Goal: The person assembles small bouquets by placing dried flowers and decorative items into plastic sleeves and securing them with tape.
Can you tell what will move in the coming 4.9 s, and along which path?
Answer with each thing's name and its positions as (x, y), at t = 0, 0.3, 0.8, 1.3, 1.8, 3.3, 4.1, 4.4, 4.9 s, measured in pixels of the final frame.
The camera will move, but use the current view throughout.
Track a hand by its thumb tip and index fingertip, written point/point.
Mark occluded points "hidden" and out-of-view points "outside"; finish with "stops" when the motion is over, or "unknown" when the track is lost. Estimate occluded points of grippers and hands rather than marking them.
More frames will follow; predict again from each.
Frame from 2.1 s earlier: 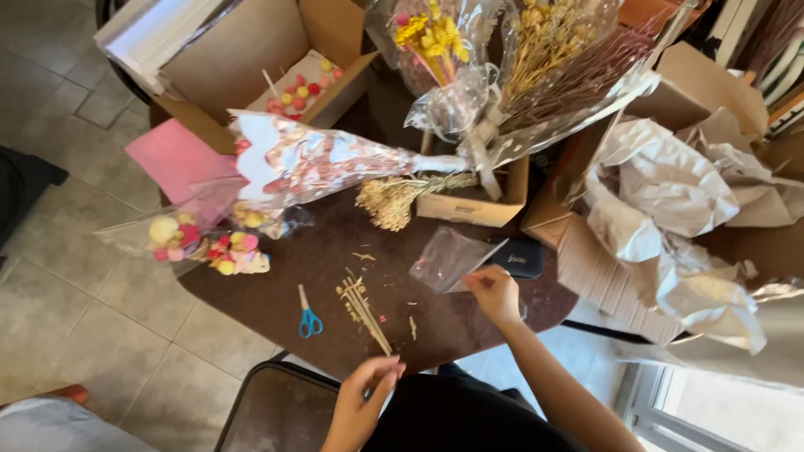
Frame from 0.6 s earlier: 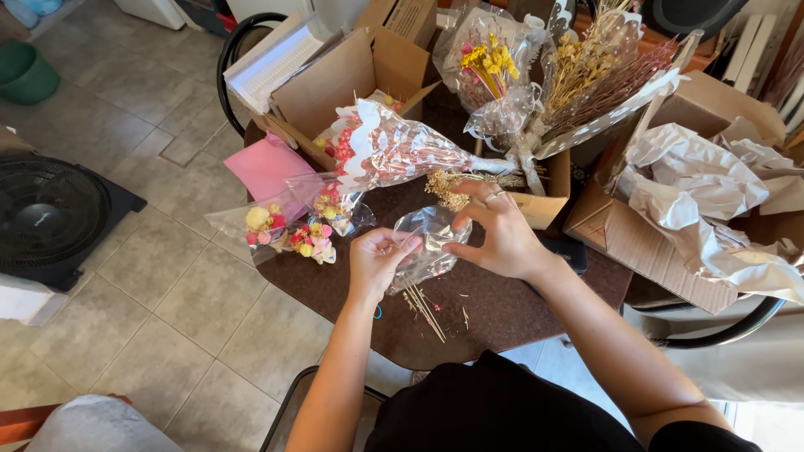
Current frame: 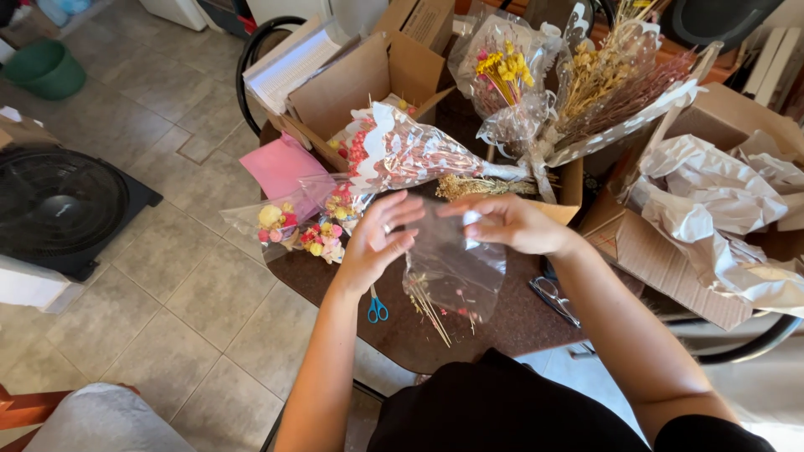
clear plastic sleeve: (452, 261) (481, 248) (475, 247) (461, 246) (435, 269) (470, 294) (476, 293) (455, 279) (452, 266)
left hand: (415, 237)/(410, 193) (421, 291)/(424, 276) (411, 289)/(407, 279) (408, 286)/(401, 278) (422, 271)/(416, 277) (435, 291)/(441, 299) (435, 260)/(426, 281) (421, 282)/(437, 267) (484, 309)/(499, 285)
right hand: (465, 232)/(472, 246) (501, 202)/(496, 209) (510, 206)/(506, 201) (495, 217)/(485, 214) (454, 274)/(453, 277) (490, 306)/(492, 309) (488, 271)/(487, 271) (484, 289)/(485, 275) (445, 281)/(432, 251)

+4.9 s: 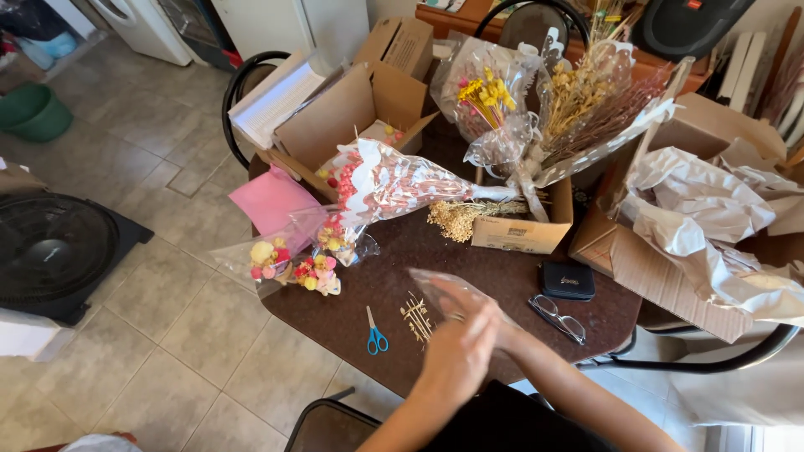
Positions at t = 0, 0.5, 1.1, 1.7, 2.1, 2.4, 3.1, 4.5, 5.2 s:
clear plastic sleeve: (446, 294) (483, 316) (488, 321) (475, 324) (421, 324) (398, 335) (343, 356) (323, 322) (347, 292)
small figurine bouquet with red daisy and yellow and pink flowers: (317, 274) (317, 274) (317, 274) (317, 274) (317, 274) (317, 274) (317, 274) (331, 280) (345, 239)
left hand: (482, 336)/(495, 311) (438, 286)/(412, 250) (434, 304)/(434, 303) (427, 307)/(433, 299) (354, 309)/(364, 295) (350, 331)/(330, 310) (316, 385)/(324, 371) (326, 332)/(304, 305) (373, 314)/(344, 279)
right hand: (440, 310)/(426, 281) (479, 282)/(419, 285) (476, 299)/(429, 307) (468, 319)/(424, 324) (517, 300)/(457, 316) (430, 333)/(428, 334) (351, 290)/(354, 279) (351, 325)/(336, 301) (365, 288)/(344, 256)

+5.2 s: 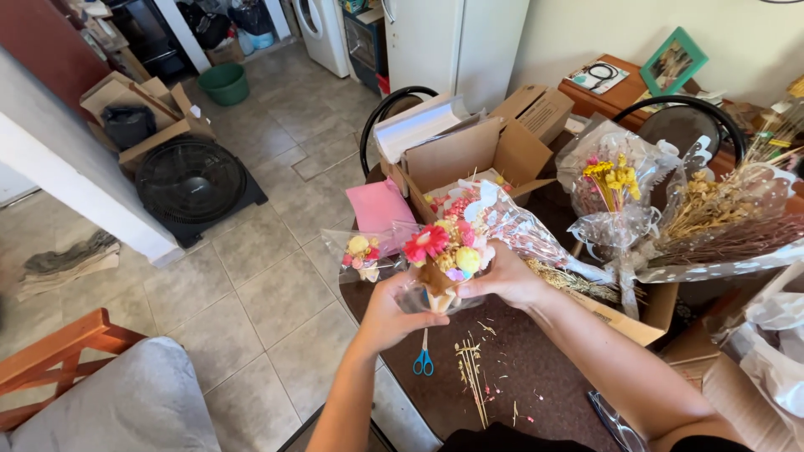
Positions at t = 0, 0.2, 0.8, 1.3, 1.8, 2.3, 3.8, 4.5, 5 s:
clear plastic sleeve: (437, 296) (448, 298) (448, 297) (456, 305) (465, 310) (458, 306) (455, 294) (447, 287) (452, 288)
small figurine bouquet with red daisy and yellow and pink flowers: (446, 255) (443, 245) (453, 234) (446, 242) (446, 245) (446, 249) (454, 242) (443, 242) (440, 243)
left hand: (452, 323)/(438, 284) (449, 295)/(433, 282) (444, 277)/(418, 244) (429, 268)/(424, 245) (432, 272)/(427, 257) (439, 268)/(421, 255) (455, 273)/(437, 251) (461, 278)/(439, 254) (452, 279)/(433, 257)
right hand: (454, 299)/(443, 267) (456, 294)/(445, 262) (451, 275)/(445, 244) (476, 279)/(469, 257) (487, 252)/(486, 250) (452, 274)/(465, 262) (469, 264)/(470, 245) (461, 274)/(468, 244) (465, 279)/(468, 248)

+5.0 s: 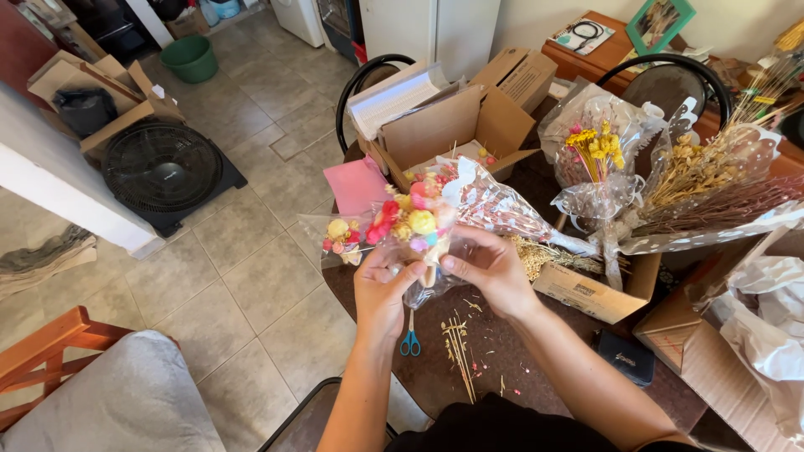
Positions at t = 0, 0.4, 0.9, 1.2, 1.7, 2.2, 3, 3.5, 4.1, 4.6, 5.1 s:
clear plastic sleeve: (427, 271) (423, 264) (418, 261) (401, 277) (393, 297) (393, 295) (395, 286) (399, 286) (393, 283) (390, 293) (393, 296)
small figurine bouquet with red daisy and yellow and pink flowers: (415, 223) (413, 219) (407, 227) (396, 261) (392, 288) (391, 289) (390, 283) (393, 282) (389, 278) (388, 288) (390, 292)
left hand: (427, 262)/(406, 240) (429, 261)/(400, 232) (418, 259)/(393, 231) (400, 288)/(368, 261) (400, 305)/(368, 283) (366, 312)/(364, 290) (407, 294)/(404, 290) (410, 292)/(409, 292) (399, 295)/(394, 298) (388, 303)/(389, 300) (385, 307)/(387, 306)
right hand: (441, 261)/(442, 228) (440, 247)/(448, 219) (433, 243)/(439, 225) (415, 274)/(418, 257) (409, 296)/(410, 281) (407, 275)/(409, 272) (417, 267)/(416, 277) (413, 273)/(413, 278) (402, 276)/(400, 271) (379, 288)/(378, 289) (387, 291)/(383, 293)

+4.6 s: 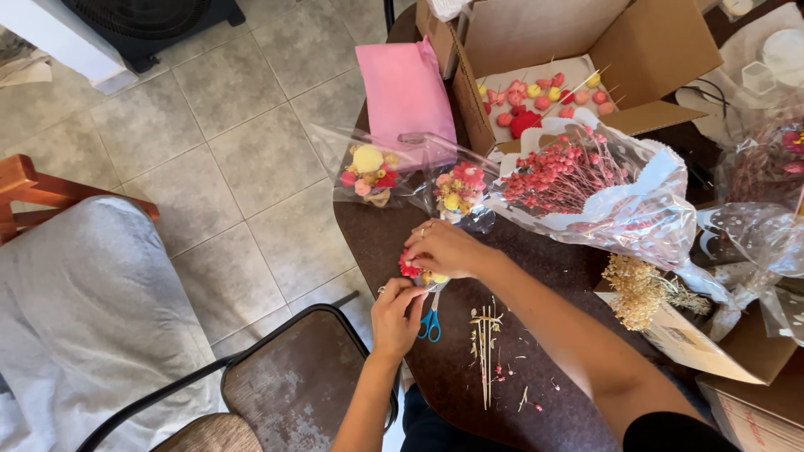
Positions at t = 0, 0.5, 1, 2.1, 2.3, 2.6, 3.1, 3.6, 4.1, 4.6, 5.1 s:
left hand: (423, 293)/(426, 290) (415, 294)/(419, 293) (406, 296)/(414, 293) (402, 274)/(402, 273) (397, 269)/(395, 269) (398, 264)/(401, 250) (397, 258)/(397, 252) (396, 255)/(397, 251) (412, 251)/(415, 246) (421, 238)/(418, 237) (433, 240)/(432, 236)
right hand: (413, 264)/(409, 261) (422, 269)/(414, 267) (422, 272)/(416, 268) (416, 264)/(408, 261) (416, 265)/(408, 259) (416, 245)/(411, 240) (419, 247)/(411, 248) (422, 261)/(411, 253) (438, 241)/(430, 244) (444, 246)/(433, 246) (444, 257)/(439, 251)

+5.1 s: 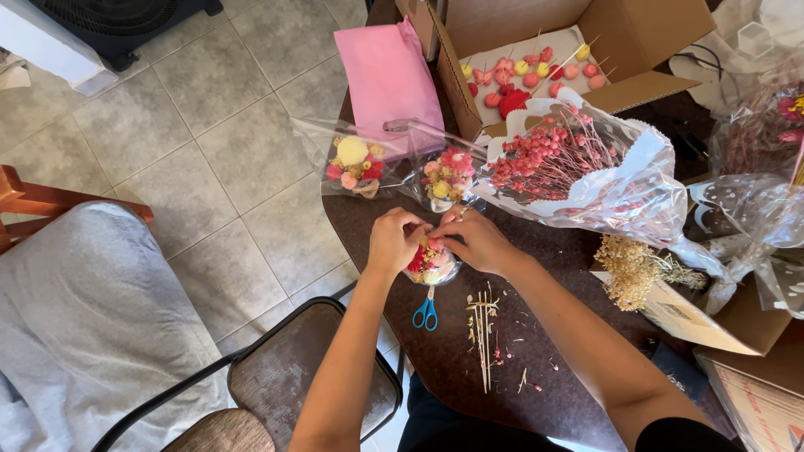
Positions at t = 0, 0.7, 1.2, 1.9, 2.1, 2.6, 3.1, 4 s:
clear plastic sleeve: (432, 264) (434, 264) (434, 265) (436, 268) (435, 265) (431, 263) (425, 264) (415, 274)
small figurine bouquet with red daisy and yellow and pink flowers: (430, 255) (431, 255) (433, 258) (433, 265) (433, 264) (430, 261) (424, 262) (412, 273)
left hand: (427, 229)/(425, 225) (427, 230)/(430, 225) (443, 244)/(437, 223) (450, 250)/(445, 229) (417, 251)/(412, 239) (396, 254)/(396, 252) (392, 250)/(391, 249) (389, 254)/(386, 246)
right hand: (437, 246)/(433, 240) (454, 246)/(442, 244) (458, 250)/(446, 239) (469, 264)/(468, 258) (462, 277)/(463, 271) (470, 276)/(472, 275) (447, 261)/(452, 258) (418, 275)/(426, 265)

